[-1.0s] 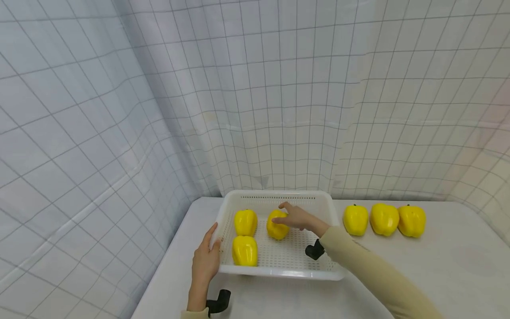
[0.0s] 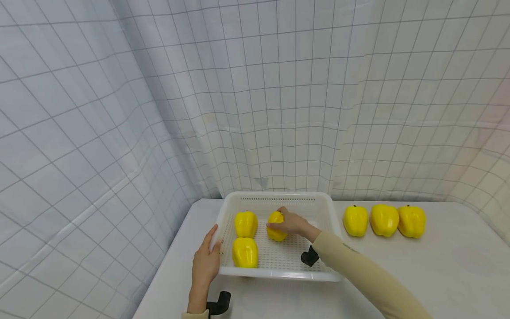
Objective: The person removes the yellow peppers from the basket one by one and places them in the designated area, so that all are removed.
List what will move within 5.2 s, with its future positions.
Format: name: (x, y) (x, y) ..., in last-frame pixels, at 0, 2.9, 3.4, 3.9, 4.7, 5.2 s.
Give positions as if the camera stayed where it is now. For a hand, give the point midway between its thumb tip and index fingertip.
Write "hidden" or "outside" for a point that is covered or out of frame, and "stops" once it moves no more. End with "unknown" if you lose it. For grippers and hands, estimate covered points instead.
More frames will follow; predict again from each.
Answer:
yellow bell pepper: (277, 226) (278, 221) (277, 217) (281, 213) (289, 206) (304, 205)

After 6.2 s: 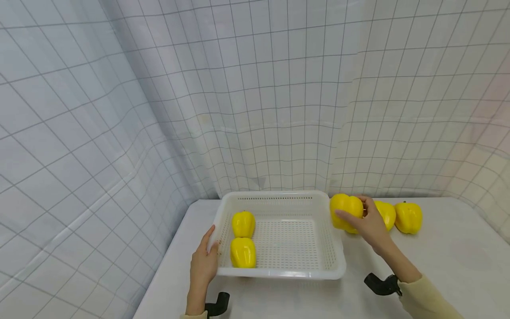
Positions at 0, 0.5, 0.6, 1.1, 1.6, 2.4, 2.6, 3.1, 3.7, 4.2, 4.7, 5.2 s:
yellow bell pepper: (346, 212) (359, 225) (360, 228) (361, 239) (362, 244) stops
right hand: (335, 204) (347, 218) (348, 220) (350, 231) (350, 236) (351, 239) (352, 239) (352, 238) (353, 238) (355, 237) (363, 231) (359, 224)

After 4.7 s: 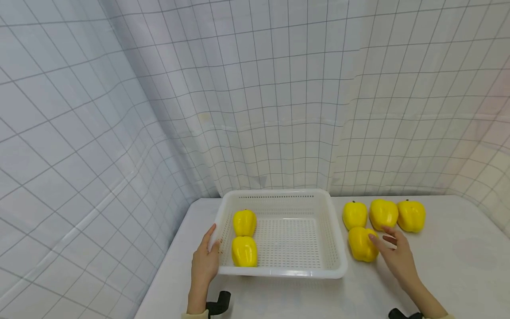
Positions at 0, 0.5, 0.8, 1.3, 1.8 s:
right hand: (365, 230) (360, 222) (350, 218) (336, 214) (316, 209)

